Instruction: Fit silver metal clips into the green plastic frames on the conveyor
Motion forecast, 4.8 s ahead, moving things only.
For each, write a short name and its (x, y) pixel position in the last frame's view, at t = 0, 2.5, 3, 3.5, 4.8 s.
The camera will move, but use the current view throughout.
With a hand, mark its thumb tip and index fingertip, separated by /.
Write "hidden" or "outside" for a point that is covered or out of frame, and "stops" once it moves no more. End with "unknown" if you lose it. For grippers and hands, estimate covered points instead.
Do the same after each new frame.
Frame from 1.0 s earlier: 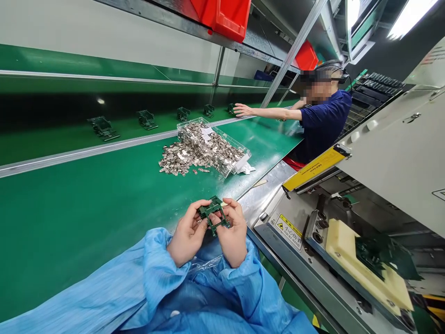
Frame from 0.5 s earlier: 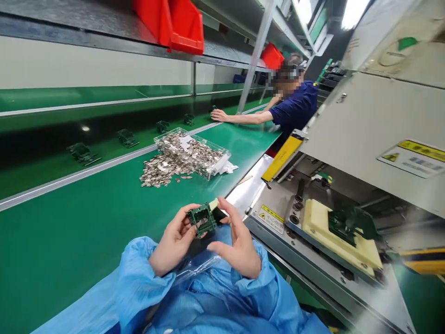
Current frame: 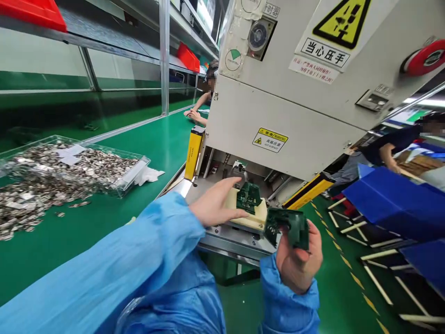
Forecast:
green plastic frame: (248, 197) outside stops

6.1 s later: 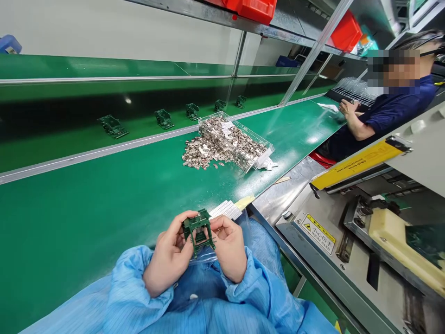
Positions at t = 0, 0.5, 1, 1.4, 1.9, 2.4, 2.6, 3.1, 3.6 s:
green plastic frame: (426, 243) (426, 243) (426, 243) (426, 243) (426, 243) (426, 243) (426, 243) (426, 243) outside
green plastic frame: (199, 231) (233, 200) (229, 210) (227, 197) (211, 212) (213, 214) (214, 215) (279, 264) outside
left hand: (196, 234)/(196, 215) (234, 205)/(227, 191) (233, 215)/(225, 201) (229, 203)/(220, 189) (207, 217)/(205, 201) (207, 219)/(208, 202) (209, 222)/(210, 205) (257, 259)/(266, 227) outside
right hand: (198, 230)/(209, 230) (234, 222)/(231, 225) (231, 223)/(225, 235) (221, 234)/(225, 242) (217, 215)/(214, 215) (213, 215)/(213, 220) (212, 214)/(218, 219) (284, 303)/(287, 241) outside

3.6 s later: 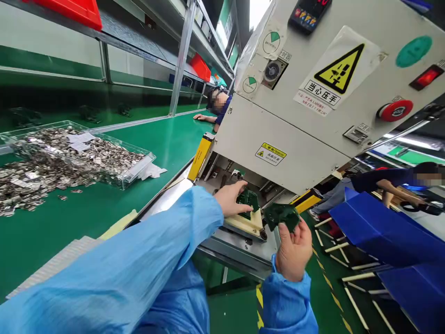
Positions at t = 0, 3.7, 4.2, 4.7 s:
green plastic frame: (248, 199) outside stops
right hand: (281, 220)/(296, 215) (56, 198)/(63, 195) (64, 194)/(70, 195) (66, 195)/(68, 190)

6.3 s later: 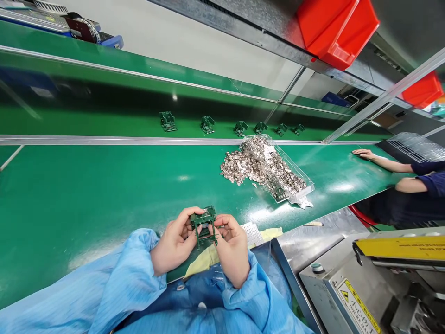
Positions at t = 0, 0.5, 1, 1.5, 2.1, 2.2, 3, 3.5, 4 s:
green plastic frame: (204, 225) (208, 235) (265, 225) (262, 242) (260, 231) (257, 234) (260, 235) (264, 239) outside
left hand: (201, 227)/(203, 214) (206, 237)/(208, 224) (263, 230)/(265, 215) (260, 247)/(261, 229) (261, 235)/(257, 220) (259, 238)/(254, 222) (257, 240)/(254, 224) (261, 245)/(259, 228) outside/(396, 332)
right hand: (210, 225)/(213, 227) (213, 236)/(220, 239) (264, 255)/(255, 256) (257, 253)/(246, 262) (248, 260)/(246, 264) (261, 259)/(256, 258) (264, 236)/(260, 239) (269, 242)/(275, 234) outside

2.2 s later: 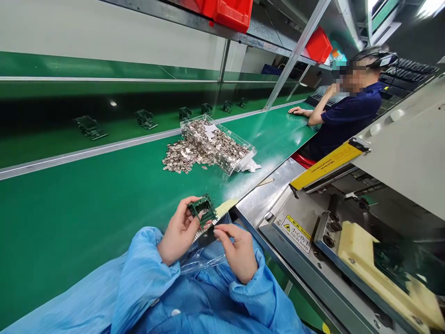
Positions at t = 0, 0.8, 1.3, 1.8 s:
green plastic frame: (202, 211) (203, 210) (202, 213) (345, 307)
left hand: (202, 214)/(199, 201) (200, 217)/(196, 203) (201, 220)/(197, 205) (284, 273)/(301, 236)
right hand: (214, 231)/(210, 232) (206, 210)/(205, 215) (206, 213)/(213, 203) outside/(360, 278)

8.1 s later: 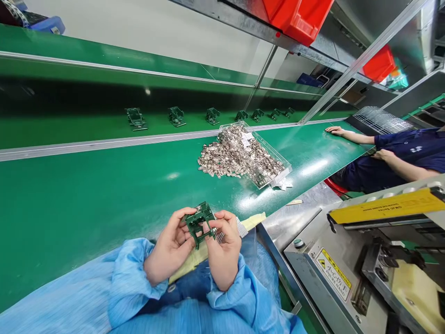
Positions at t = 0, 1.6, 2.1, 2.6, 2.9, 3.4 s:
green plastic frame: (201, 224) (250, 231) (250, 232) (249, 232) (244, 229) (246, 233)
left hand: (199, 234)/(195, 212) (260, 239)/(252, 222) (374, 322)/(377, 288) (259, 242)/(251, 222) (247, 236)/(240, 219) (245, 240)/(243, 222)
right hand: (206, 228)/(205, 229) (248, 237)/(239, 244) unknown

